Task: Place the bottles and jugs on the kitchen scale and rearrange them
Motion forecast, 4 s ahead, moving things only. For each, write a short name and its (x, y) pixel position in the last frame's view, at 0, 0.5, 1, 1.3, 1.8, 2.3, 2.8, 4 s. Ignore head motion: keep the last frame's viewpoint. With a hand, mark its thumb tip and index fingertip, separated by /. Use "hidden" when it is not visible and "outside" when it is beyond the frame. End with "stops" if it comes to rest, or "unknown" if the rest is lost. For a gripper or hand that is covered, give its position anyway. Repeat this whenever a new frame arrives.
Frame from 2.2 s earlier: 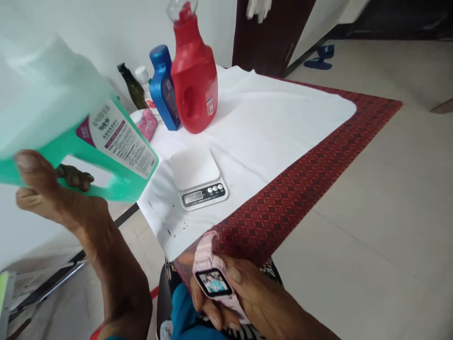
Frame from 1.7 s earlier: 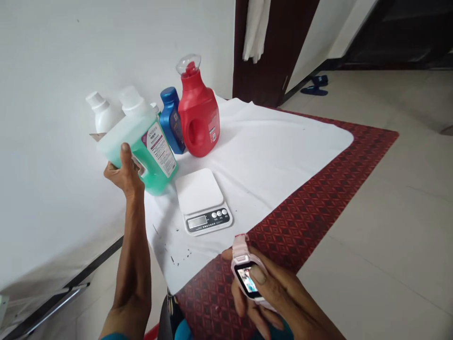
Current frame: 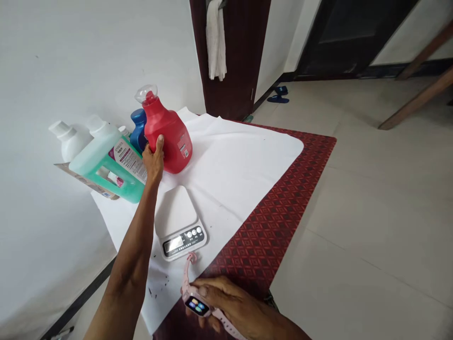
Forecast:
red detergent jug: (163, 130) (158, 123) (133, 182) (136, 193) (136, 194) (134, 195) (161, 160) (267, 122)
pink smartwatch: (197, 304) (201, 298) (189, 304) (186, 309) (186, 297) (180, 321) (187, 315) (200, 298)
right hand: (194, 283)/(183, 309) (197, 283)/(187, 303) (178, 292)/(187, 306) (177, 295)/(188, 314) (182, 280)/(174, 287) (178, 298)/(173, 314) (186, 300)/(181, 319) (202, 282)/(191, 306)

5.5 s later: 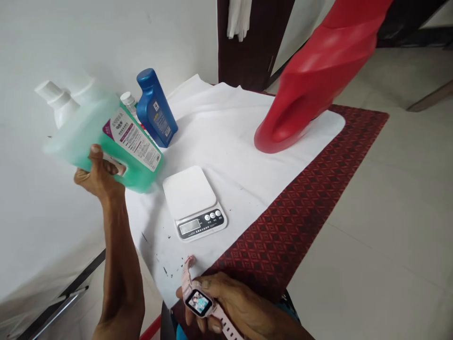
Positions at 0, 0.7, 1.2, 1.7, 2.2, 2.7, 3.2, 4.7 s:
translucent jug of green liquid: (110, 137) (152, 155) (143, 174) (170, 143) (205, 103) (268, 46) (290, 45) (211, 114)
pink smartwatch: (199, 301) (211, 333) outside outside outside (219, 287) hidden (215, 266)
blue plastic bottle: (156, 110) hidden hidden hidden hidden hidden hidden (148, 127)
left hand: (96, 142)/(101, 166) (130, 185)/(124, 209) (115, 210)/(119, 208) unknown
right hand: (193, 277)/(182, 309) (210, 304)/(189, 337) outside outside outside (221, 307)/(203, 287) unknown

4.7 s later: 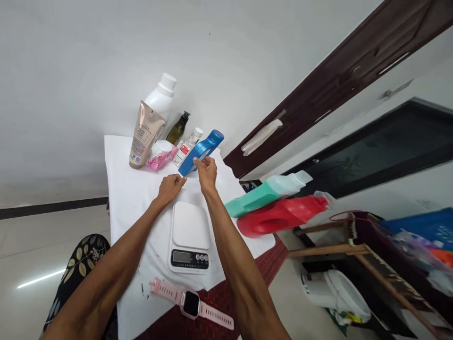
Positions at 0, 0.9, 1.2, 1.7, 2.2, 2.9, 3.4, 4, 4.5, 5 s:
blue plastic bottle: (200, 153) (204, 163) (231, 174) (213, 216) (217, 213) (316, 276) (296, 244) (285, 247) stops
clear bottle with red label and white cap: (186, 148) (186, 148) (186, 148) (186, 148) (186, 148) (186, 148) (186, 148) (186, 148) (190, 152) (195, 165)
left hand: (185, 179)/(180, 188) (181, 187)/(177, 188) stops
right hand: (194, 157)/(202, 158) (212, 160)/(215, 164) (247, 177)/(252, 180) (230, 220)/(232, 214) (229, 224)/(246, 205) (323, 280)/(341, 295) (298, 244)/(311, 257) (223, 183)/(242, 177) (187, 142)/(193, 145) unknown

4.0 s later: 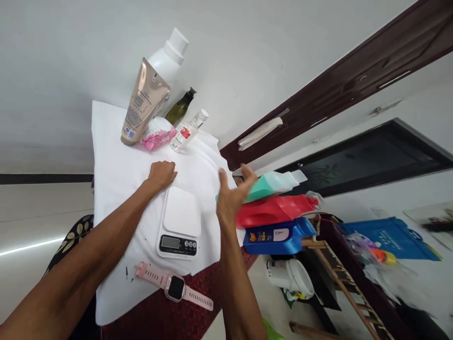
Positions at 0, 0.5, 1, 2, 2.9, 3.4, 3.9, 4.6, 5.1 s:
clear bottle with red label and white cap: (188, 131) (190, 134) (195, 148) (215, 202) (261, 238) (259, 235) stops
beige cosmetic tube: (143, 102) (143, 102) (143, 102) (143, 102) (143, 102) (143, 102) (139, 107) (223, 171) (226, 192)
right hand: (224, 170)/(243, 167) (188, 122)/(194, 127) unknown

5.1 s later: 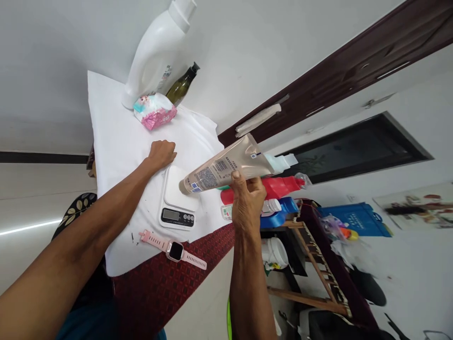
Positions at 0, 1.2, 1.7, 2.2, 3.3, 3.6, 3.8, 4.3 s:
beige cosmetic tube: (226, 167) (234, 149) (239, 148) stops
pink and teal wipes pack: (154, 111) (154, 111) (154, 111) (156, 118) (201, 159) (189, 183) (192, 187) (190, 182)
right hand: (234, 169)/(234, 165) (242, 146)/(250, 144) (180, 107)/(213, 104) (152, 122)/(167, 103) (195, 169)/(210, 146) (188, 198)/(203, 163) (235, 186)/(251, 158) (185, 196)/(200, 173)

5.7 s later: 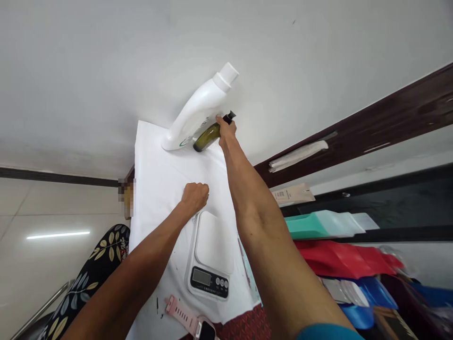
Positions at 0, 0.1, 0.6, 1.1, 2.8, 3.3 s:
olive green pump bottle: (211, 134) (212, 136) (254, 191) (261, 248) hidden (272, 207)
right hand: (217, 113)/(223, 114) (217, 119)/(222, 120) (263, 179)/(265, 176) (270, 246)/(273, 226) unknown

